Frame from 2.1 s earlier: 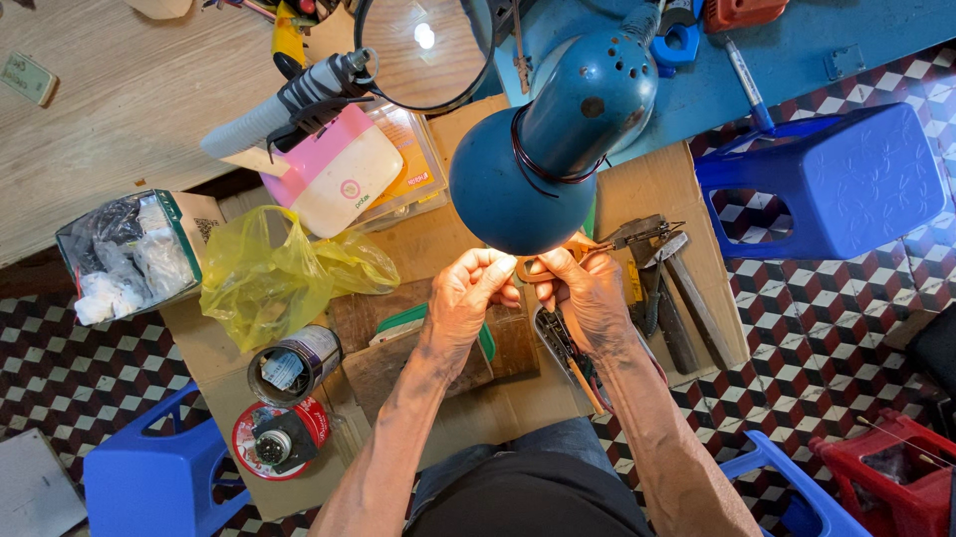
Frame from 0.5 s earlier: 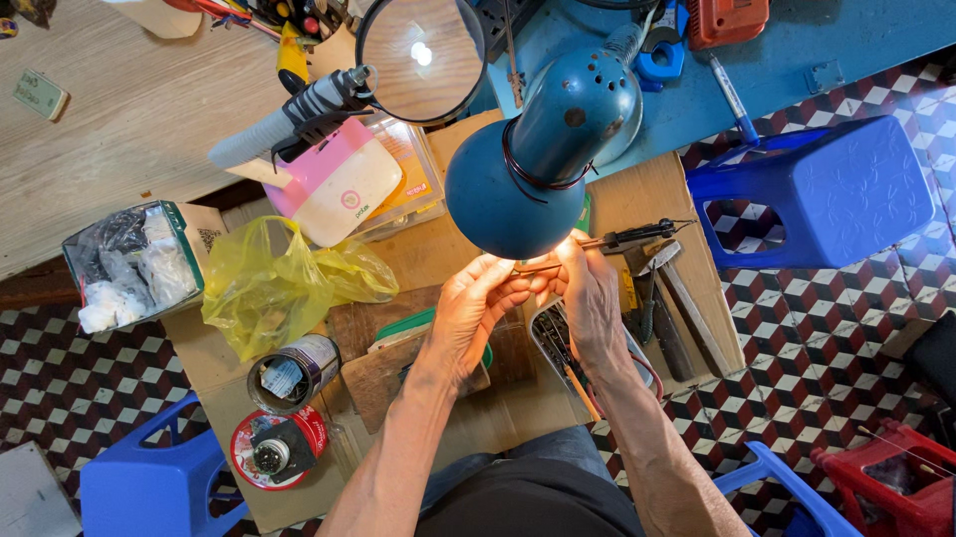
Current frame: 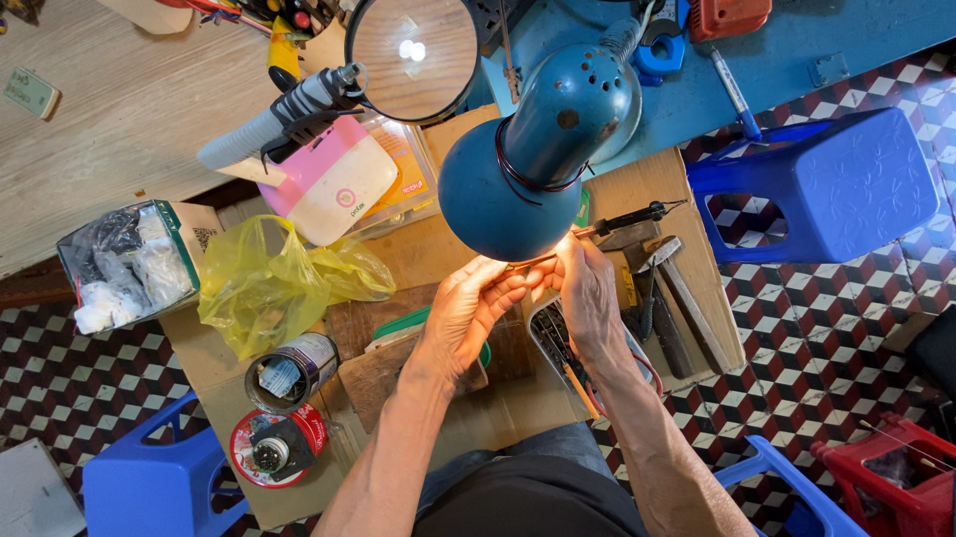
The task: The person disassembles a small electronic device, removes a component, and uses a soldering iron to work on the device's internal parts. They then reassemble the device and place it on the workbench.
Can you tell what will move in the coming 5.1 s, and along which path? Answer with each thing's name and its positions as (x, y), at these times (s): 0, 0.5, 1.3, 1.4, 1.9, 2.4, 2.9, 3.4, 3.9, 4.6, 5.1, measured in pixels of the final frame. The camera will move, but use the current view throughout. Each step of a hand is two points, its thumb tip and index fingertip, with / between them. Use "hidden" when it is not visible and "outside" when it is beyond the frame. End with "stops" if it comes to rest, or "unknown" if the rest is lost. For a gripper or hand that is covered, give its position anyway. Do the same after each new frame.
rusty metal clamp tool: (592, 231) (593, 231) (593, 247) (592, 248) (591, 255) (588, 254) (587, 252) (584, 251) (584, 225) stops
left hand: (496, 259)/(512, 253) (496, 253)/(511, 254) (498, 254)/(518, 252) (501, 252)/(519, 250) (517, 278)/(513, 263) (526, 288)/(523, 268) (526, 287)/(527, 269) (502, 268)/(507, 264) (479, 264)/(495, 259) (480, 266)/(495, 273) (507, 286)/(508, 265)
right hand: (566, 232)/(537, 250) (577, 224)/(541, 242) (591, 231)/(548, 245) (593, 231)/(548, 246) (579, 245)/(556, 249) (576, 258)/(555, 250) (574, 258)/(550, 243) (587, 242)/(540, 249) (567, 237)/(539, 248) (558, 242)/(536, 253) (580, 230)/(549, 228)

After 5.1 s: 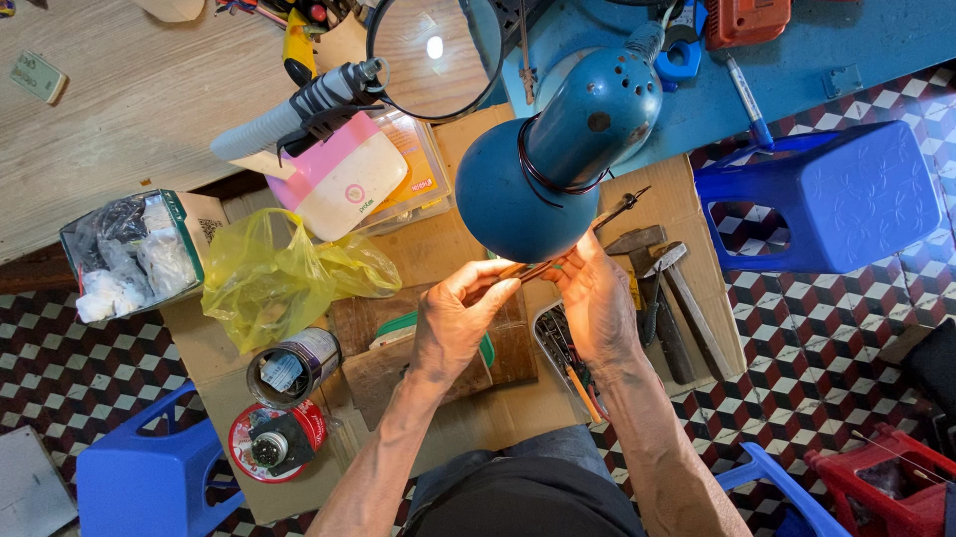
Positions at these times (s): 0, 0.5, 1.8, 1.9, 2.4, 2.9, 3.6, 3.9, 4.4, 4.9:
rusty metal clamp tool: (595, 225) (593, 231) (548, 266) (545, 267) (540, 271) (544, 271) (583, 241) (586, 244) (570, 272) (566, 274)
left hand: (514, 285)/(515, 264) (511, 286)/(509, 266) (502, 275)/(508, 258) (500, 271)/(512, 259) (506, 260)/(527, 260) (515, 263)/(538, 263) (474, 259)/(498, 262) (463, 249)/(477, 247) (477, 249)/(489, 244) (486, 253)/(498, 244)
right hand: (589, 231)/(557, 228) (587, 229)/(554, 226) (577, 236)/(549, 246) (577, 236)/(550, 245) (575, 237)/(551, 242) (578, 240)/(557, 240) (579, 236)/(566, 235) (570, 244)/(561, 246) (554, 272)/(553, 253) (550, 282)/(558, 262)

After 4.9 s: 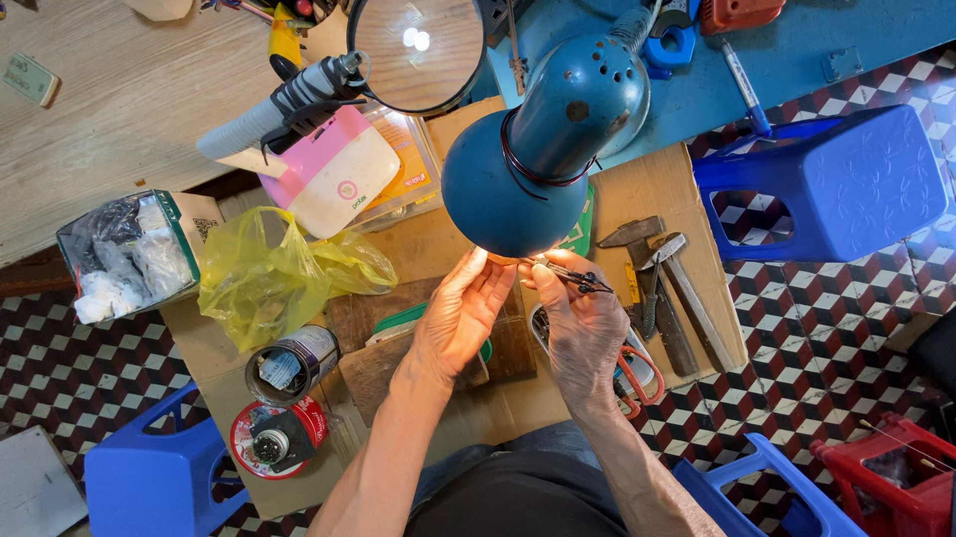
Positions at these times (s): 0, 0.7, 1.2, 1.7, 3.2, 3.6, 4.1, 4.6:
rusty metal clamp tool: (559, 270) (514, 322) (507, 315) (509, 312) (307, 396) (303, 355) (295, 351) (270, 369)
red-handled scissors: (633, 370) (633, 370) (633, 370) (633, 370) (633, 370) (633, 370) (633, 370) (580, 365)
left hand: (478, 251)/(491, 241) (484, 251)/(514, 248) (495, 257)/(520, 245) (502, 258)/(523, 251) (304, 452)/(268, 436) (305, 392)/(276, 383) (300, 385)/(260, 376) (375, 438)/(354, 419)
right hand: (541, 279)/(549, 259) (530, 321)/(501, 293) (518, 323)/(497, 301) (520, 327)/(506, 304) (297, 415)/(312, 373) (511, 412)/(518, 380) (578, 424)/(582, 400) (579, 393)/(579, 372)

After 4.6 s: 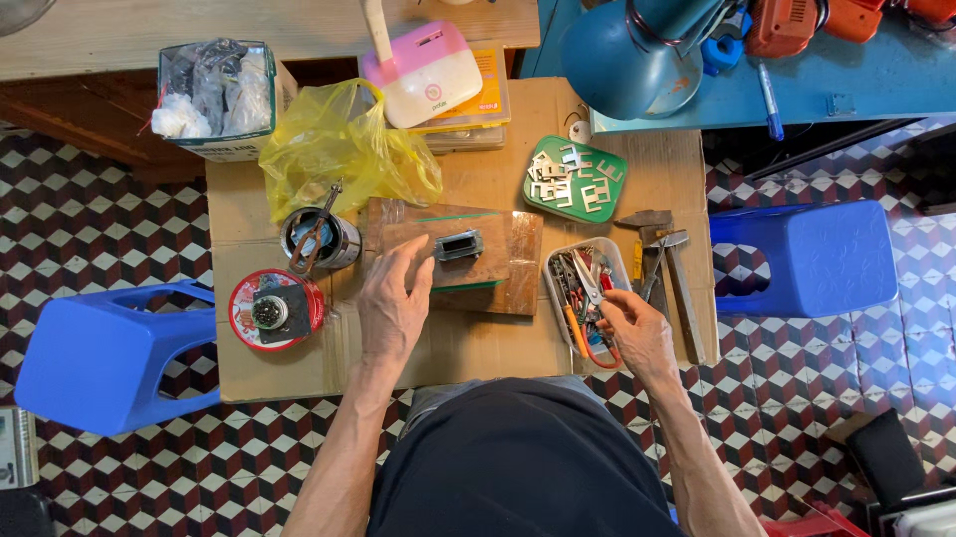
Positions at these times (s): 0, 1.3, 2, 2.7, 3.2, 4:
green-handled cutter: (651, 276) (651, 276) (626, 286) (542, 252) (526, 256) (672, 290)
light wooden block: (445, 254) (445, 254) (445, 254) (445, 254) (449, 261) (505, 228)
small transformer coil: (457, 246) (457, 246) (457, 246) (457, 246) (464, 255) (523, 227)
green plastic lid: (456, 218) (456, 218) (456, 218) (456, 218) (466, 227) (511, 213)
left hand: (431, 264)/(421, 238) (460, 297)/(455, 287) (478, 263)/(429, 230) (456, 241)/(420, 205) (377, 252)/(406, 252) (420, 282)/(438, 306)
right hand: (604, 305)/(604, 296) (588, 291)/(596, 303) (613, 306)/(629, 300) (525, 266)/(520, 259) (515, 253)/(512, 249) (647, 290)/(648, 296)

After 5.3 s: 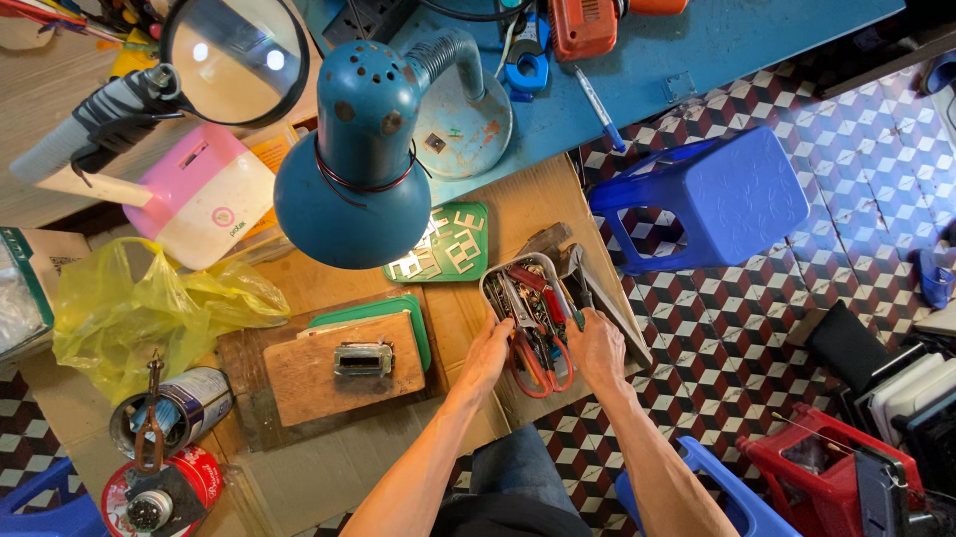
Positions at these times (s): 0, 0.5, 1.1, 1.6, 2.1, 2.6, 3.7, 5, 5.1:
green-handled cutter: (577, 313) (573, 365) (470, 404) (484, 397) (503, 401) (493, 371) (512, 174) (481, 379) (481, 379)
light wooden block: (344, 368) (344, 368) (378, 370) (411, 355) stops
small transformer coil: (363, 359) (363, 359) (404, 357) (434, 342) (426, 335) (424, 339) (454, 409) (403, 352) (402, 353)
dark wooden board: (326, 370) (326, 370) (349, 379) (366, 371) (353, 383) stops
green plastic lid: (370, 312) (370, 312) (380, 317) (399, 308) (399, 317) stops
blue desk lamp: (363, 157) (363, 157) (363, 157) (363, 157) (363, 157) (363, 157) (417, 213) (384, 215) (384, 215)
left hand: (506, 321)/(490, 312) (397, 448)/(399, 444) (291, 416)/(260, 424) (319, 416)/(287, 425) (307, 419)/(271, 403) (384, 354)/(364, 328) (473, 219)/(379, 128) (413, 354)/(368, 338) (413, 354)/(370, 338)
right hand: (570, 322)/(580, 327) (552, 372)/(554, 375) (456, 385)/(454, 389) (476, 385)/(475, 370) (485, 404)/(494, 385) (465, 346)/(458, 330) (493, 181)/(505, 136) (453, 347)/(437, 329) (451, 347)/(435, 331)

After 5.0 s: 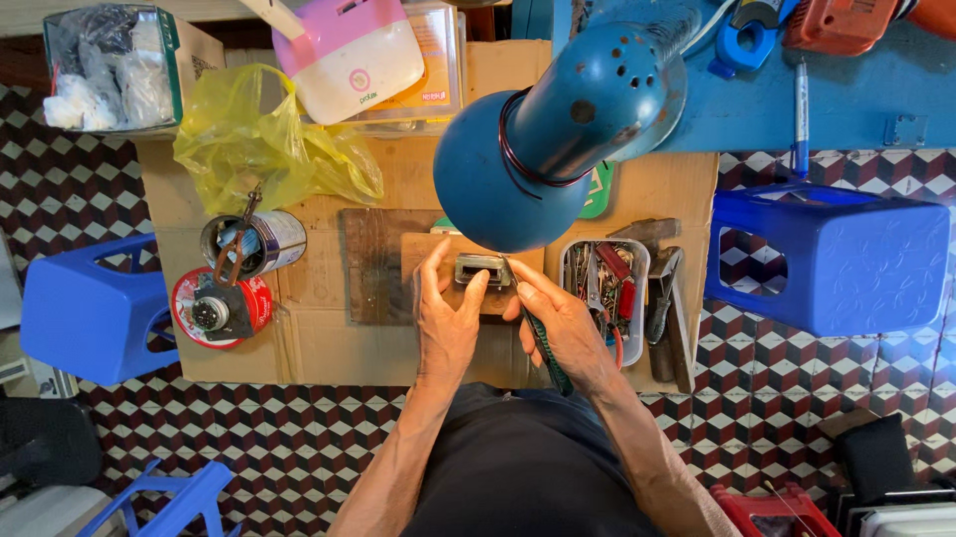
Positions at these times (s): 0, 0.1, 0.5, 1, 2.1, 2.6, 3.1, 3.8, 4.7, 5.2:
green-handled cutter: (538, 328) (538, 328) (532, 327) (528, 329) (543, 325) (539, 330) (529, 322) (511, 292) (535, 323) (508, 286)
small transformer coil: (481, 272) (479, 271) (466, 271) (463, 271) (479, 270) (498, 269) (505, 262) (497, 260) (485, 269) (482, 268)
left hand: (484, 275)/(448, 241) (484, 275)/(449, 241) (477, 271)/(443, 231) (481, 265)/(440, 228) (497, 278)/(444, 230) (484, 270)/(454, 234) (495, 273)/(458, 239) (496, 271)/(468, 254) (493, 274)/(468, 263) (496, 274)/(472, 253)

